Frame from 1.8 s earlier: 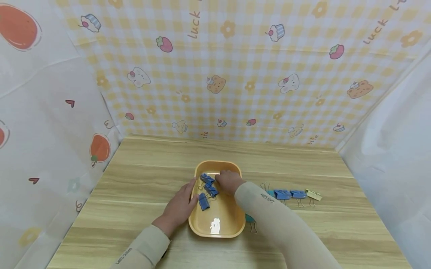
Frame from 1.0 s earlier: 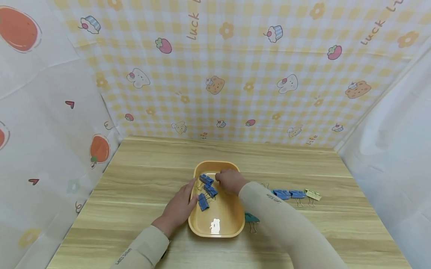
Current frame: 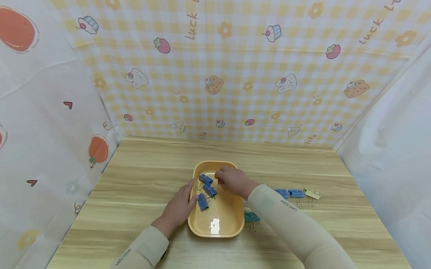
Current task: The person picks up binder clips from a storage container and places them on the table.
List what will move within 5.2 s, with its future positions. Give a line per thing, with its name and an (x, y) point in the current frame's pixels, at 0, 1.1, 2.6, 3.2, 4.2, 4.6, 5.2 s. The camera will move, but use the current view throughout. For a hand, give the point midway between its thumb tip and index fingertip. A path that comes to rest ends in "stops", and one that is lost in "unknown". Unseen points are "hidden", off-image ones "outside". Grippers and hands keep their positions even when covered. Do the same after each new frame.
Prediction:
pink binder clip: hidden (225, 181) hidden hidden (263, 209) (264, 213) (264, 216)
right hand: (217, 185) (221, 183) (246, 193) (253, 201) (258, 212) (260, 216) (262, 219)

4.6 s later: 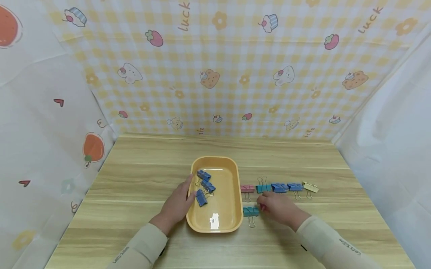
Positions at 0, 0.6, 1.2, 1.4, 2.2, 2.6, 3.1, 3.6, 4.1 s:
right hand: (259, 210) (260, 213) (260, 212) (260, 212) (259, 210) (257, 206) (254, 196) (248, 190) (235, 190)

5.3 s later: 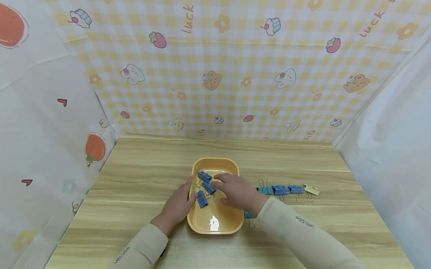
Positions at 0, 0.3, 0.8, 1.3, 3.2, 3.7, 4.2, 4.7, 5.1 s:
blue binder clip: (202, 199) (202, 199) (202, 199) (202, 200) (201, 208) (202, 208) (204, 207) (206, 204) (210, 199)
right hand: (213, 194) (208, 199) (202, 207) (201, 204) (197, 210) (198, 209) (200, 207) (203, 205) (205, 200)

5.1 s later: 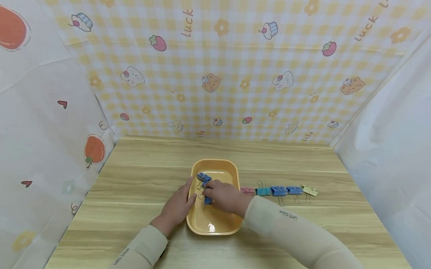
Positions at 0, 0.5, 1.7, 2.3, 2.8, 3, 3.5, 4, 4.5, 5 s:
blue binder clip: (209, 200) (215, 197) (241, 191) (260, 191) (269, 193) (271, 195) (277, 199) (280, 202) (282, 205) (284, 210)
right hand: (205, 201) (210, 199) (236, 194) (255, 193) (266, 195) (268, 196) (274, 201) (277, 205) (279, 209) (281, 213)

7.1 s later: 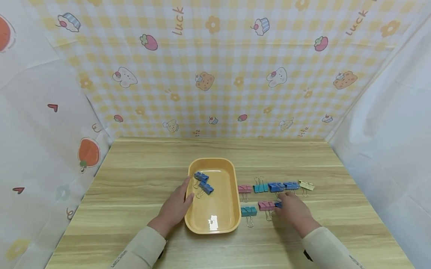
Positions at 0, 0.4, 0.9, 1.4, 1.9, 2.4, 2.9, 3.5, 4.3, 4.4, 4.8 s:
blue binder clip: (279, 205) (281, 204) (284, 204) stops
right hand: (275, 205) (268, 200) (251, 191) (236, 185) (219, 186) (209, 187) (204, 190) stops

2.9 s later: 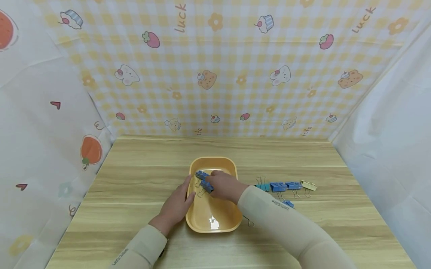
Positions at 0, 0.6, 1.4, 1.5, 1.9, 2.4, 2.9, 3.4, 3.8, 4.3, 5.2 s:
blue binder clip: (207, 186) (205, 186) (203, 186) (202, 186) (203, 187) (205, 188) (207, 188) (210, 189) (210, 186) (211, 183) (214, 175)
right hand: (205, 189) (203, 187) (203, 189) (203, 189) (203, 187) (205, 190) (205, 192) (205, 190) (206, 188) (207, 187) (212, 178)

